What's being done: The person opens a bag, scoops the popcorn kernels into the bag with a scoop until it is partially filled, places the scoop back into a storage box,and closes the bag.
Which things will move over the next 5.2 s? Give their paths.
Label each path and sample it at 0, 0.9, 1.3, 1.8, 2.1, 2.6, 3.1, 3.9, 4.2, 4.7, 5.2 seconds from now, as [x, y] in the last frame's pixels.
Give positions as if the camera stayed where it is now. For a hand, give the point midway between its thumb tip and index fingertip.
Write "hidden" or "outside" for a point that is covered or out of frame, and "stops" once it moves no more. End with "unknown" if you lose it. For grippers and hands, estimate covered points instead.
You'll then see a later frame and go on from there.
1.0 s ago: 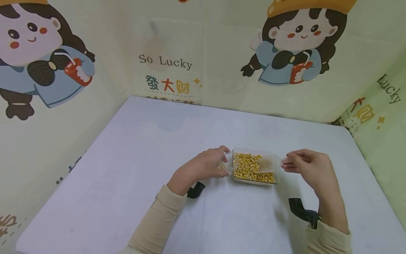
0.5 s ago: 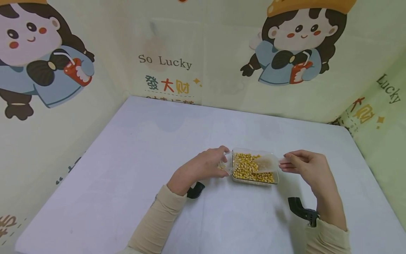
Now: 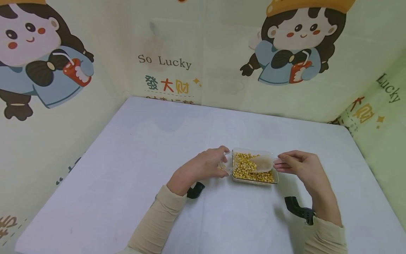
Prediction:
right hand: [282, 157] [275, 156] [276, 156] [279, 158] [280, 158] [282, 157] [284, 157] [289, 156] [289, 155] [290, 153] [289, 151]

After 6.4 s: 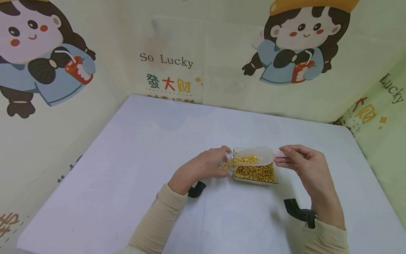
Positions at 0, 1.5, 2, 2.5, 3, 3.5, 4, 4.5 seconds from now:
translucent plastic scoop: [259, 156] [265, 157] [271, 158] [276, 160] [277, 162] [270, 164] [267, 164] [264, 164]
right hand: [284, 150] [293, 151] [296, 153] [300, 154] [299, 155] [290, 157] [287, 157] [282, 159]

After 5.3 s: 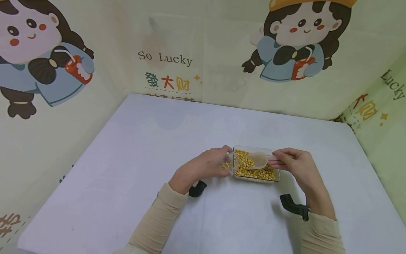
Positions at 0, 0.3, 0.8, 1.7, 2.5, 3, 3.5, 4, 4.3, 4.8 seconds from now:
translucent plastic scoop: [258, 160] [255, 160] [256, 160] [260, 160] [262, 159] [265, 158] [266, 156] [264, 155] [262, 155] [257, 155]
right hand: [275, 154] [273, 155] [274, 155] [280, 155] [285, 156] [288, 155] [291, 152] [289, 150] [286, 150] [282, 149]

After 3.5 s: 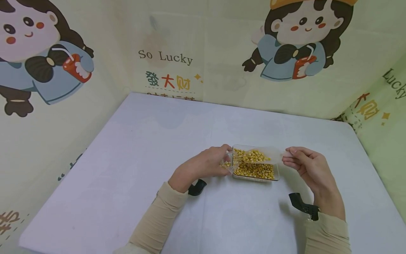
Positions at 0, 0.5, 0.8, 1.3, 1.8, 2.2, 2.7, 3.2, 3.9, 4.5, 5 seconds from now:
translucent plastic scoop: [266, 155] [264, 154] [262, 154] [258, 154] [255, 155] [254, 154] [253, 155] [257, 155] [265, 152] [267, 152] [269, 151]
left hand: [232, 164] [232, 163] [232, 164] [232, 164] [232, 163] [233, 163] [232, 164] [232, 164] [231, 159] [230, 156] [230, 152]
right hand: [291, 151] [290, 149] [287, 149] [283, 149] [280, 148] [279, 148] [278, 149] [283, 148] [293, 147] [296, 147] [297, 146]

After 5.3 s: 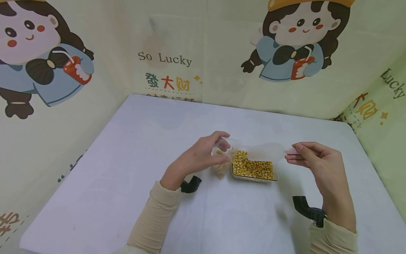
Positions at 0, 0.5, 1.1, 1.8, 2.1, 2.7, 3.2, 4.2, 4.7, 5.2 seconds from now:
translucent plastic scoop: [269, 152] [271, 154] [270, 157] [264, 159] [261, 159] [258, 160] [257, 160] [262, 160] [264, 158] [267, 153]
right hand: [296, 147] [295, 149] [292, 151] [285, 152] [281, 153] [275, 155] [276, 155] [282, 155] [286, 154] [293, 150]

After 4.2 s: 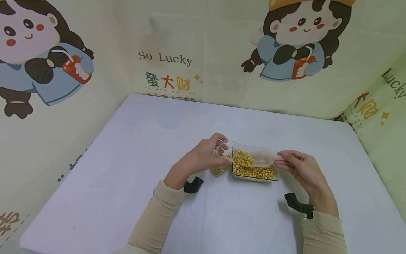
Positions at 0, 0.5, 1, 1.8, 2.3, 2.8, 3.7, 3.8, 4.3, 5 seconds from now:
translucent plastic scoop: [262, 159] [265, 158] [268, 153] [264, 150] [261, 150] [257, 151] [266, 150] [270, 151] [271, 152] [265, 160]
right hand: [282, 155] [286, 154] [294, 150] [294, 144] [289, 145] [285, 145] [297, 145] [300, 145] [297, 148] [288, 154]

